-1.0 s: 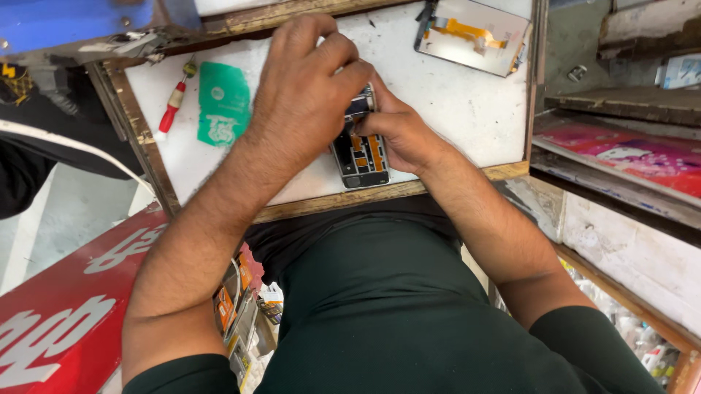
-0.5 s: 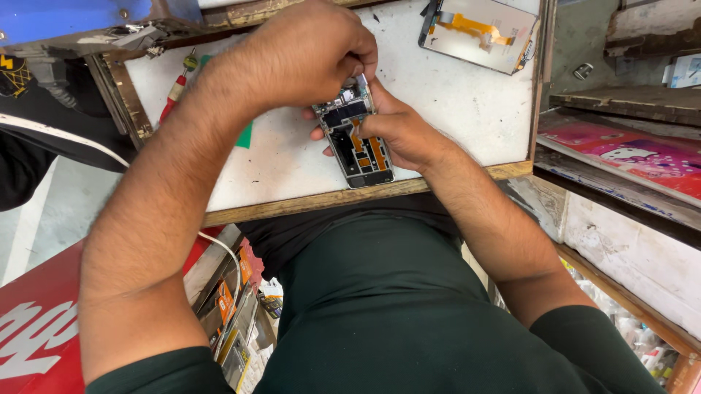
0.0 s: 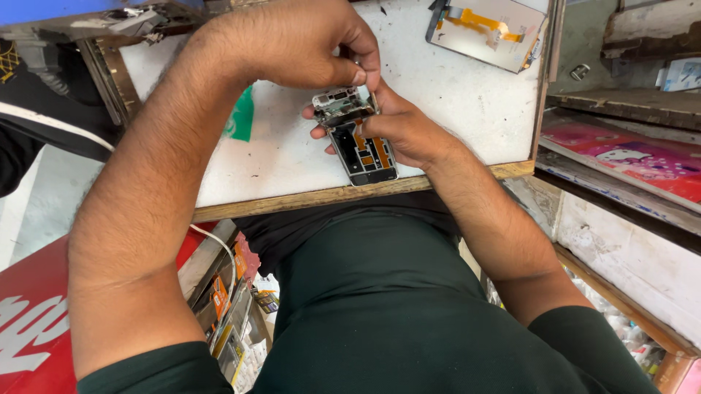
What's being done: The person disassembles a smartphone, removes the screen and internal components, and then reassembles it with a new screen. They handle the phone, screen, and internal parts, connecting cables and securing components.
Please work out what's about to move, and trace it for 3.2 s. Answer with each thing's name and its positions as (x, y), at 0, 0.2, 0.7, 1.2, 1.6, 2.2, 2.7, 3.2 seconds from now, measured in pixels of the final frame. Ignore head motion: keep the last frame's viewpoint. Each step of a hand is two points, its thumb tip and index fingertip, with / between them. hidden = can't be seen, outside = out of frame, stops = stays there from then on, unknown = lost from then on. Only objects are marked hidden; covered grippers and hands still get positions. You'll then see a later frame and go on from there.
opened smartphone chassis: (356, 135) (359, 132) (363, 130) (366, 126) (367, 128) (372, 132) stops
small green phone motherboard: (343, 103) (347, 95) (352, 94) (350, 104) (367, 137) (362, 125) (373, 130) (362, 123)
small metal bracket: hidden (358, 54) (228, 87) stops
left hand: (365, 81)/(369, 73) (355, 56)/(362, 45) (334, 129)/(316, 86) (346, 124)/(340, 96) (343, 144)/(352, 129) (352, 131)/(348, 118) (358, 136)/(357, 122) (355, 127)/(357, 113)
right hand: (364, 132)/(336, 61) (369, 132)/(337, 56) (373, 132)/(352, 76) (381, 129)/(356, 73) (386, 119)/(378, 76) (384, 133)/(380, 118) (391, 135)/(391, 109) (390, 144)/(387, 134)

